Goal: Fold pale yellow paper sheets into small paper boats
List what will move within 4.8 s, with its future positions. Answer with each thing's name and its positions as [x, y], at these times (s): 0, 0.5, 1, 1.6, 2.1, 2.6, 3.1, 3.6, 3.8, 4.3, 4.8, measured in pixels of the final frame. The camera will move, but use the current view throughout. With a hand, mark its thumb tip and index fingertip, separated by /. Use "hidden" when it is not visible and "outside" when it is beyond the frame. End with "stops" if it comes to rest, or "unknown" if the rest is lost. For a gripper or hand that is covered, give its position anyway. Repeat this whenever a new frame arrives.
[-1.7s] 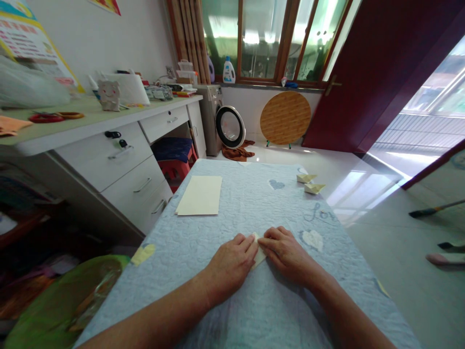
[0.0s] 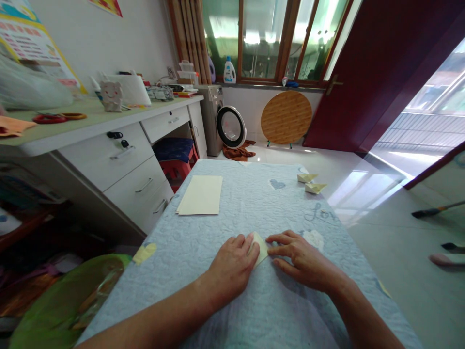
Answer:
left hand: [250, 259]/[258, 247] [249, 259]/[246, 260] [251, 260]/[252, 261] [255, 259]/[255, 255] [249, 255]/[249, 261] [243, 253]/[243, 257] [243, 249]/[242, 255] stops
right hand: [276, 260]/[267, 262] [278, 260]/[269, 265] [270, 259]/[259, 249] [269, 254]/[261, 246] [265, 252]/[266, 261] [265, 247]/[265, 255] [265, 246]/[266, 254] [257, 245]/[262, 255] [258, 245]/[263, 253] stops

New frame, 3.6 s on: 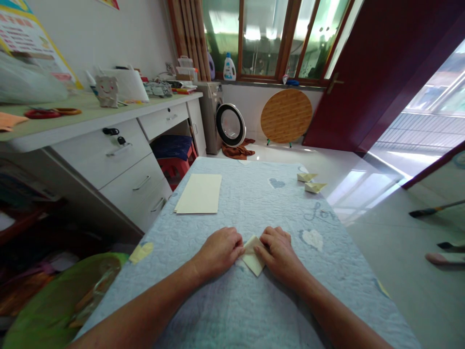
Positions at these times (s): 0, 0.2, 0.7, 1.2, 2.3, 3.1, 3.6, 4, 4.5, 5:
left hand: [242, 248]/[241, 253] [242, 248]/[240, 252] [242, 246]/[239, 253] [241, 247]/[239, 251] [251, 265]/[255, 261] [252, 267]/[257, 261] [253, 268]/[258, 263] [252, 269]/[256, 266] [252, 269]/[257, 261] [253, 269]/[257, 260]
right hand: [256, 245]/[260, 255] [256, 244]/[261, 252] [258, 243]/[263, 252] [259, 243]/[264, 252] [266, 246]/[267, 242] [272, 246]/[270, 251] [269, 247]/[270, 254] [273, 248]/[271, 255] [279, 248]/[275, 251] [275, 250]/[269, 250]

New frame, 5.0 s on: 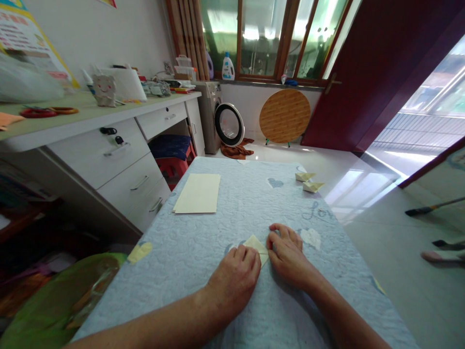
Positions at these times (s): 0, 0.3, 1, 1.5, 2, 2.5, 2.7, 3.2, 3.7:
folded pale yellow paper: [257, 249] [258, 250] [252, 251] [251, 252] [254, 254] [251, 257] [256, 240] [260, 241] [254, 248]
left hand: [251, 268]/[256, 259] [252, 269]/[256, 258] [244, 270]/[249, 262] [241, 272]/[245, 264] [244, 251]/[246, 253] [249, 249]/[253, 237] [250, 240]/[247, 239] [251, 244]/[253, 231] [242, 253]/[247, 257]
right hand: [273, 249]/[267, 249] [281, 253]/[269, 243] [265, 260]/[251, 265] [267, 263]/[257, 266] [266, 249]/[266, 247] [265, 250]/[264, 251] [261, 248]/[264, 230] [266, 244]/[265, 249] [270, 254]/[262, 255]

